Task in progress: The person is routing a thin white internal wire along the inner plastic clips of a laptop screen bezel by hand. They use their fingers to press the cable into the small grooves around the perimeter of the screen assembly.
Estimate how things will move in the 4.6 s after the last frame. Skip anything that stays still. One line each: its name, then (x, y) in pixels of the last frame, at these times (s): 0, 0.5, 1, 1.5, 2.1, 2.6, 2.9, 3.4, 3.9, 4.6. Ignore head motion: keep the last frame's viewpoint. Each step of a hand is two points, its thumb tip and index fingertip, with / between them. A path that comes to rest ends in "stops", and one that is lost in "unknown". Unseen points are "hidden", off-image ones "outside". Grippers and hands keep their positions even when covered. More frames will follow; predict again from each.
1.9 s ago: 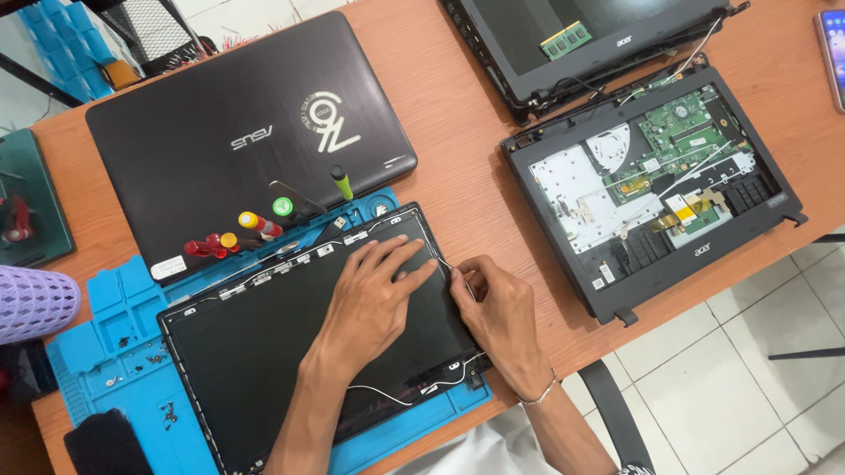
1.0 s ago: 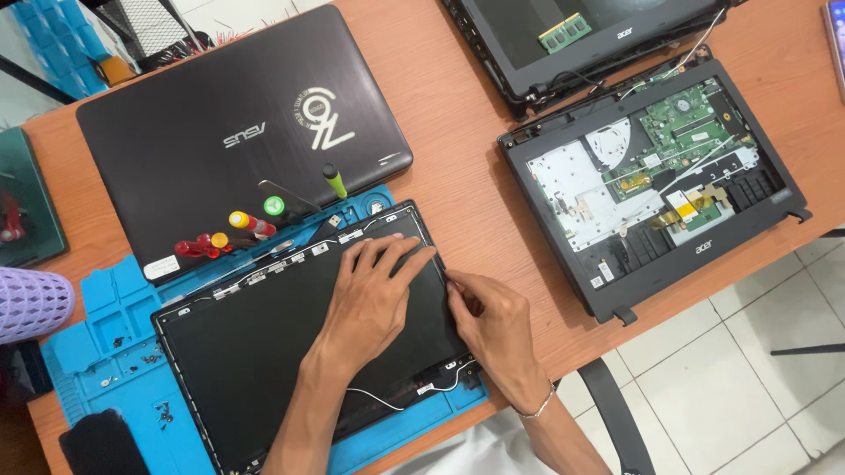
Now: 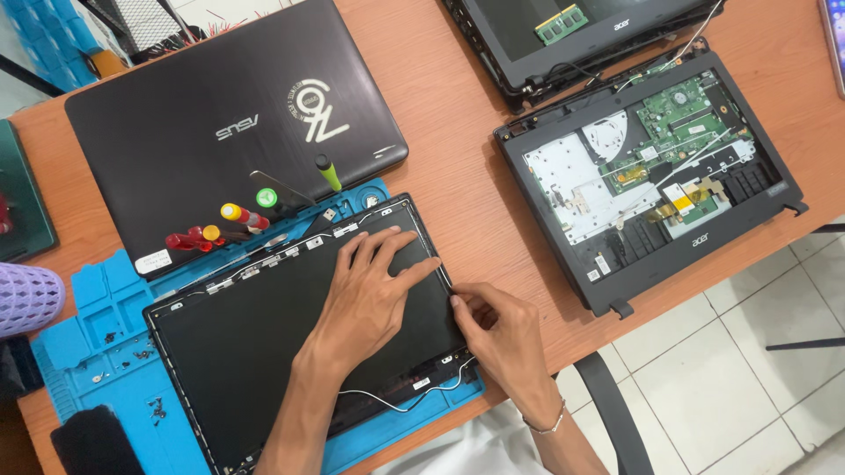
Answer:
right hand: (456, 302)/(456, 287) (459, 301)/(457, 292) (448, 310)/(455, 294) (451, 307)/(463, 304) (448, 307)/(462, 302) (458, 310)/(465, 310) (459, 307)/(466, 310) (463, 302)/(472, 308) (453, 307)/(464, 305) (454, 304)/(450, 295)

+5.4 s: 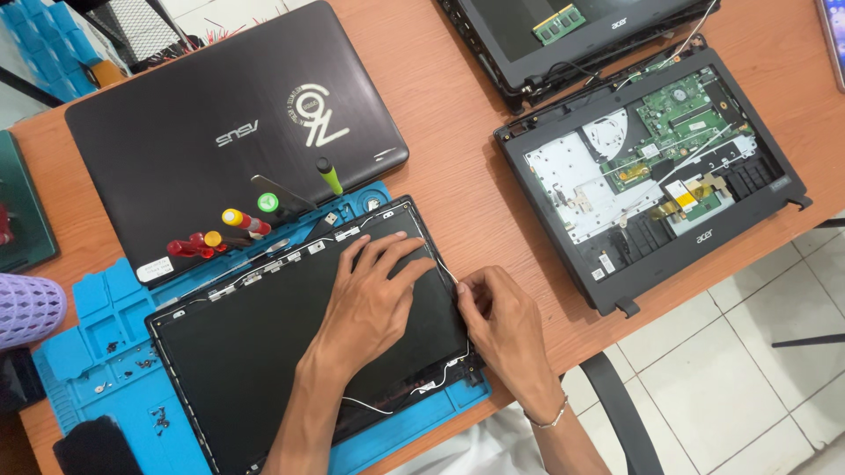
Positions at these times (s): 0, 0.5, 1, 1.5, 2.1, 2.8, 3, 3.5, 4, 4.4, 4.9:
thin white antenna wire: (457, 282) (458, 279) (462, 276) (457, 287) (452, 294) (446, 291) (447, 290) (449, 293) (456, 298) (455, 305) (468, 326)
left hand: (408, 289)/(428, 265) (406, 293)/(438, 269) (408, 294)/(439, 270) (405, 293)/(436, 269) (406, 295)/(437, 268) (402, 292)/(435, 264) (401, 293)/(436, 265) (409, 282)/(437, 272) (407, 297)/(440, 274) (417, 298)/(442, 283) (417, 302)/(443, 280)
right hand: (460, 288)/(470, 290) (461, 284)/(470, 290) (466, 279)/(472, 286) (458, 293)/(463, 288) (457, 317)/(456, 298) (446, 319)/(449, 287) (448, 318)/(450, 288) (448, 317)/(455, 286) (460, 309)/(461, 295) (461, 315)/(458, 304) (475, 343)/(483, 335)

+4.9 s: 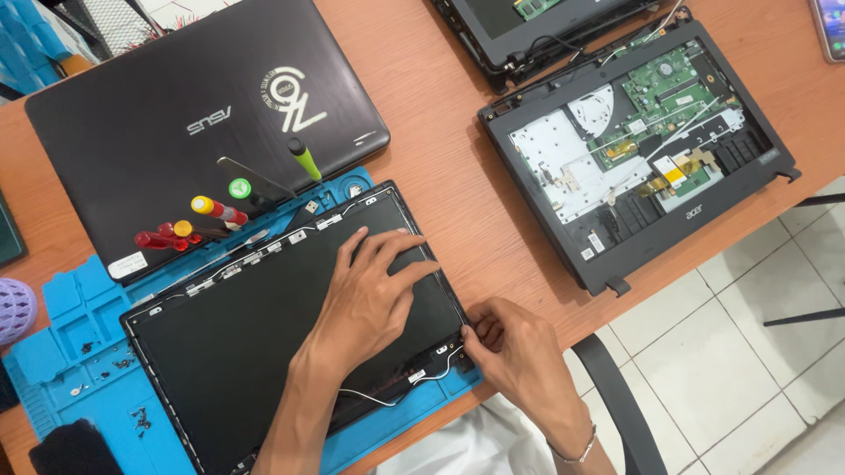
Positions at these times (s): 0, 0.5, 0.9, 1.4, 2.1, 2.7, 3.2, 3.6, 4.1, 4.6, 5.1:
thin white antenna wire: (458, 314) (462, 321) (462, 326) (462, 328) (463, 329) (473, 322) (469, 326) (469, 325) (466, 322) stops
left hand: (405, 291)/(431, 268) (407, 291)/(432, 269) (407, 290)/(432, 268) (407, 291)/(431, 270) (408, 290)/(431, 270) (422, 297)/(436, 273) (432, 310)/(444, 290) (426, 311)/(448, 296) (426, 318)/(444, 287) (427, 319)/(446, 296) (432, 323)/(447, 298)
right hand: (465, 331)/(474, 323) (473, 329)/(479, 327) (463, 355)/(475, 340) (463, 342)/(476, 343) (462, 345)/(477, 341) (472, 336)/(490, 333) (468, 338)/(485, 336) (470, 338)/(480, 332) (464, 336)/(460, 308) (464, 332)/(462, 310) (463, 333)/(457, 304)

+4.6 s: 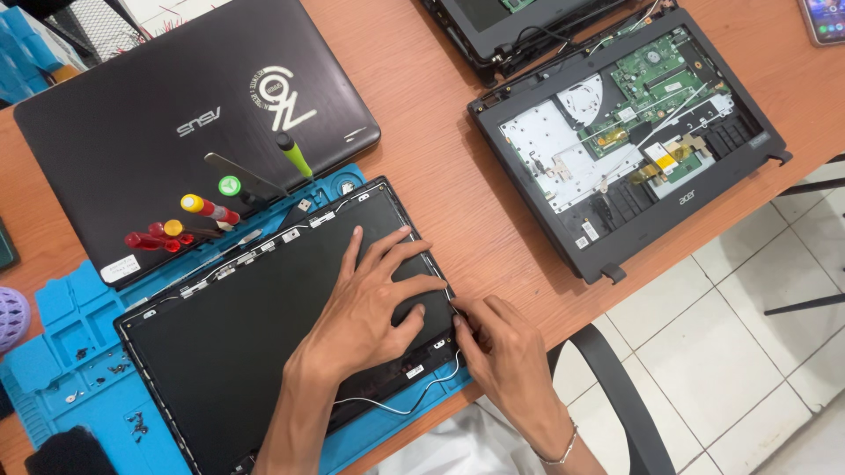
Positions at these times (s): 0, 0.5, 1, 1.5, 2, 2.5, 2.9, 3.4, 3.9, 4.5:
thin white antenna wire: (454, 309) (453, 313) (455, 316) (458, 315) (466, 312) (464, 312) (467, 311) (461, 316) (467, 318) (470, 323)
left hand: (421, 312)/(439, 289) (425, 317)/(439, 291) (420, 318)/(437, 290) (424, 317)/(441, 292) (379, 261)/(387, 242) (398, 278)/(407, 267) (416, 300)/(435, 284) (423, 313)/(446, 305) (431, 318)/(447, 308) (431, 322)/(449, 311)
right hand: (457, 325)/(455, 303) (457, 326)/(450, 298) (455, 325)/(444, 298) (457, 332)/(449, 300) (471, 323)/(464, 304) (470, 322)/(464, 303) (473, 320)/(467, 305) (466, 329)/(462, 315) (477, 329)/(476, 321) (478, 325)/(480, 330)

